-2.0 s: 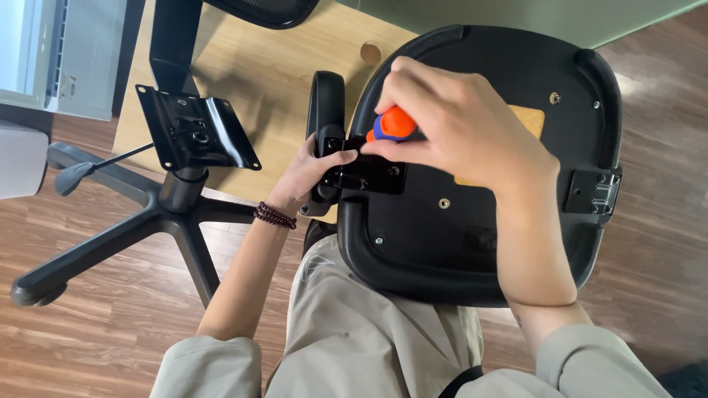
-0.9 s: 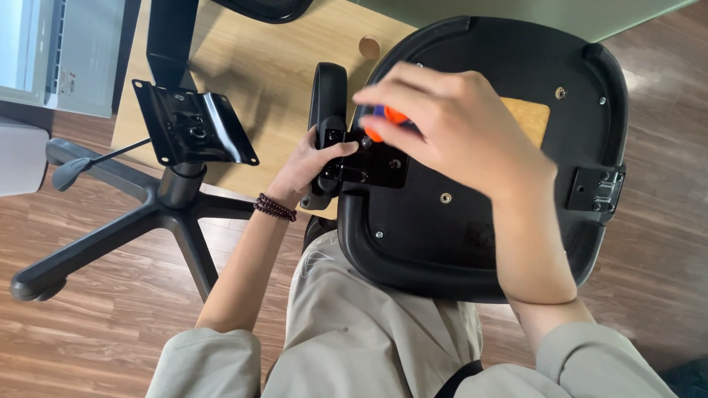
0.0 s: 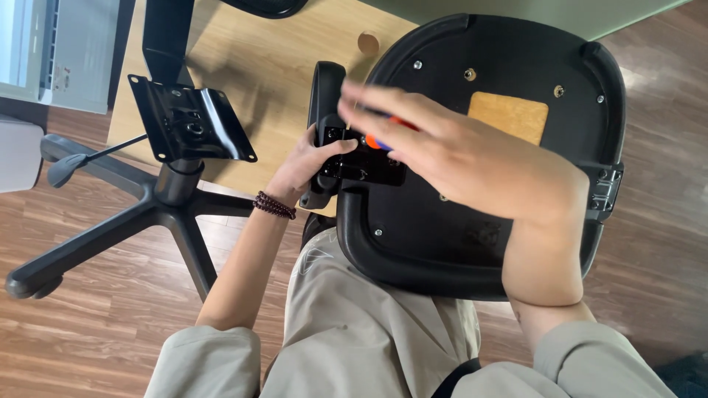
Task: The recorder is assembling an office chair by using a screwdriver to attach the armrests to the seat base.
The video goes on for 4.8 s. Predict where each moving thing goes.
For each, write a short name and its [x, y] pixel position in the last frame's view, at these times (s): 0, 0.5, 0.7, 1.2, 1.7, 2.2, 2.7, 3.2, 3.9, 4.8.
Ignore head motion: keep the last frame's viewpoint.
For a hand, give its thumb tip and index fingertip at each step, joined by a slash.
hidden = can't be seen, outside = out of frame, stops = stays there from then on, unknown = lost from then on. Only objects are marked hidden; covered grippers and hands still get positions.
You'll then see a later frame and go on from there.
orange and blue screwdriver: [382, 137] [374, 130] [382, 141] [387, 144] [376, 138] [388, 120] [382, 129] [375, 142] [375, 141] [386, 118]
right hand: [391, 152]/[352, 102] [364, 153]/[347, 105] [386, 161]/[355, 131] [382, 164]/[354, 126] [367, 159]/[353, 118] [371, 140]/[391, 109] [373, 149]/[382, 111] [380, 158]/[353, 127] [376, 159]/[359, 142] [382, 144]/[379, 114]

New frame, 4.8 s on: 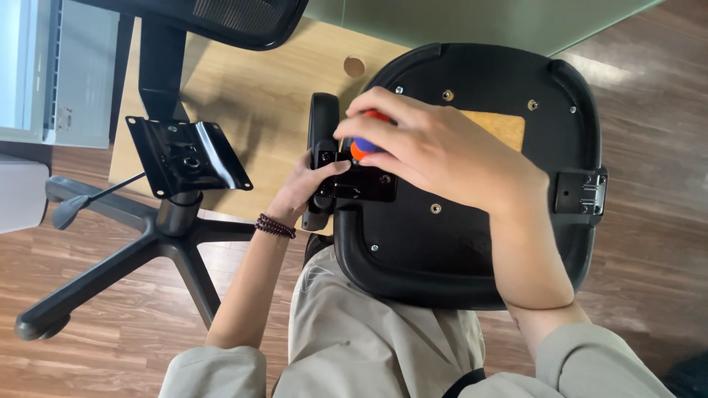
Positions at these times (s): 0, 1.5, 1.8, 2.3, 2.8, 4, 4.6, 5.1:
orange and blue screwdriver: [365, 142] [363, 140] [364, 152] [370, 140] [376, 139] [385, 142] [373, 143] [362, 136]
right hand: [363, 165]/[358, 138] [374, 149]/[335, 113] [368, 165]/[342, 139] [377, 154]/[351, 113] [364, 162]/[380, 119] [388, 163]/[373, 129] [388, 153]/[366, 129] [357, 155]/[359, 122]

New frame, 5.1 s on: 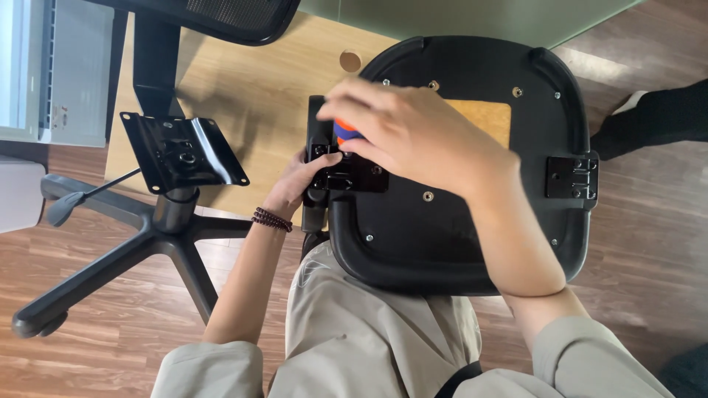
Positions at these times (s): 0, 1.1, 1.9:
right hand: [342, 151]/[342, 118] [341, 140]/[349, 104] [346, 139]/[352, 107]

